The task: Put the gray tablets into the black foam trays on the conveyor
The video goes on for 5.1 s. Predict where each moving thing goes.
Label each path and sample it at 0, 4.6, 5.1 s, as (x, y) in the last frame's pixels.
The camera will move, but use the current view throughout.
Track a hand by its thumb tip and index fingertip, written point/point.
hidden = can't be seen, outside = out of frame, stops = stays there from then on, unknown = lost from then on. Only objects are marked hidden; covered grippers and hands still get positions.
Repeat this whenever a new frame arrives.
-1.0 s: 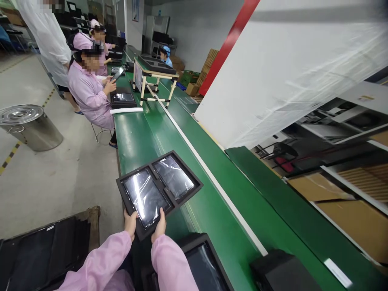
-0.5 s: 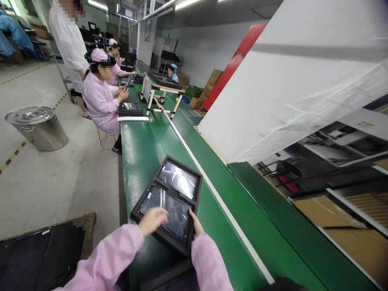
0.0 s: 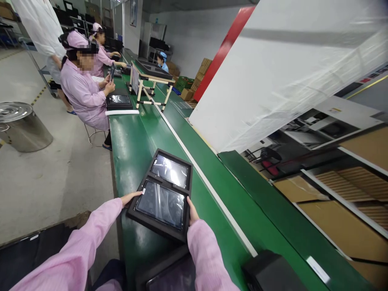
black foam tray: (161, 194) outside outside
gray tablet: (170, 171) outside outside
gray tablet: (161, 203) outside outside
clear plastic film: (170, 171) outside outside
clear plastic film: (161, 203) outside outside
left hand: (143, 191)/(142, 200) (167, 265)/(162, 280) unknown

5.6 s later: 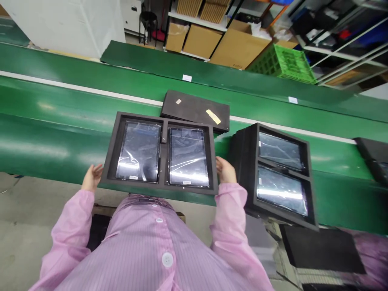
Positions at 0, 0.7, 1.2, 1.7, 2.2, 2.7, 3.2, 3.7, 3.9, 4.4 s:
clear plastic film: (139, 151) (142, 152) (120, 190) (113, 187) (139, 146) (141, 150) (117, 136) (133, 136) (141, 148) (139, 149)
left hand: (95, 161)/(103, 162) (121, 179)/(120, 169) (121, 174)/(116, 167) (121, 172)/(107, 153) (125, 158)/(110, 138) (128, 147)/(120, 126) (128, 144)/(119, 120) (129, 142)/(119, 120) (138, 151)/(139, 134) (165, 176)/(174, 169)
right hand: (218, 153)/(215, 154) (158, 127)/(158, 126) (148, 211)/(150, 218) (110, 216)/(110, 212) (147, 118)/(149, 119) (145, 137)/(144, 120) (138, 114)/(134, 113) (165, 120)/(162, 117) (191, 124)/(188, 122) (200, 132)/(197, 132)

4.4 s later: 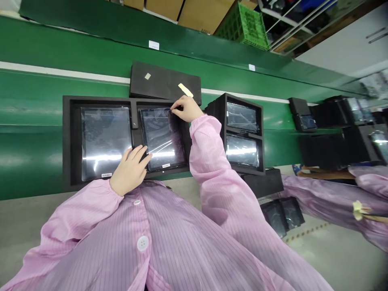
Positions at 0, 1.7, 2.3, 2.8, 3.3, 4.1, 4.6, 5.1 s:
gray tablet: (106, 142) (106, 142) (106, 142) (106, 142) (107, 146) (107, 154) (81, 135) (88, 165)
gray tablet: (162, 138) (162, 138) (160, 136) (155, 136) (113, 141) (106, 147) (87, 148) (85, 164)
clear plastic film: (162, 138) (146, 134) (161, 136) (156, 136) (111, 142) (104, 149) hidden hidden
left hand: (143, 165)/(151, 155) (150, 158)/(138, 137) (154, 150)/(145, 140) (141, 144)/(133, 134) (102, 145)/(88, 141) (89, 144)/(89, 138) (52, 153)/(57, 152) unknown

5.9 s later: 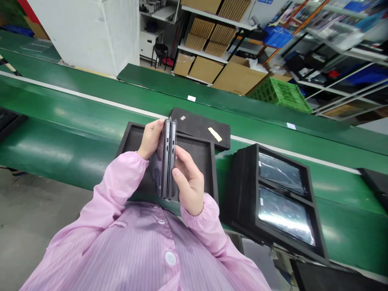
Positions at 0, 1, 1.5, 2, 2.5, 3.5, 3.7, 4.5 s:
gray tablet: (172, 159) (177, 155) (175, 150) (166, 153) (165, 164) (177, 162) (178, 162) (185, 161)
gray tablet: (165, 159) (169, 154) (168, 152) (161, 156) (157, 164) (170, 161) (170, 161) (177, 160)
left hand: (161, 117)/(167, 133) (166, 112)/(171, 127) (165, 114)/(166, 129) (153, 117)/(158, 131) (152, 120)/(159, 134) (164, 117)/(168, 134) (166, 116)/(167, 134) (173, 123)/(172, 137)
right hand: (174, 168)/(172, 148) (171, 170)/(177, 143) (167, 175)/(176, 145) (163, 183)/(165, 150) (163, 189)/(166, 153) (178, 185)/(176, 153) (179, 184)/(178, 153) (185, 186)/(182, 154)

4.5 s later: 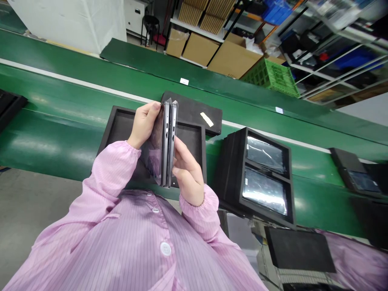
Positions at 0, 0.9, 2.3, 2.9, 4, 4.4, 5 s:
gray tablet: (172, 144) (175, 150) (147, 137) (148, 136) (154, 136) (151, 138) (146, 143)
gray tablet: (163, 144) (167, 150) (139, 137) (140, 137) (146, 137) (143, 138) (138, 143)
left hand: (158, 101)/(159, 119) (158, 110)/(163, 119) (129, 87)/(140, 100) (133, 86)/(141, 99) (138, 92)/(145, 99) (134, 91)/(145, 100) (130, 90)/(142, 102)
right hand: (172, 170)/(168, 136) (178, 170)/(174, 141) (129, 182)/(136, 152) (142, 178)/(141, 152) (159, 173)/(149, 149) (151, 176)/(145, 151) (145, 179)/(141, 154)

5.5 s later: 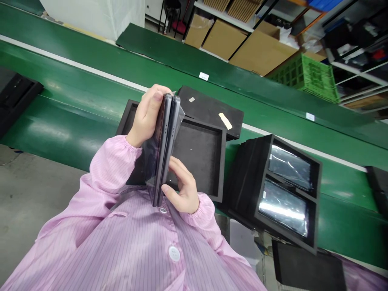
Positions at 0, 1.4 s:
gray tablet: (159, 149) (162, 157)
left hand: (157, 91)/(172, 103) (146, 77)/(171, 111)
right hand: (161, 185)/(160, 159) (147, 185)/(161, 150)

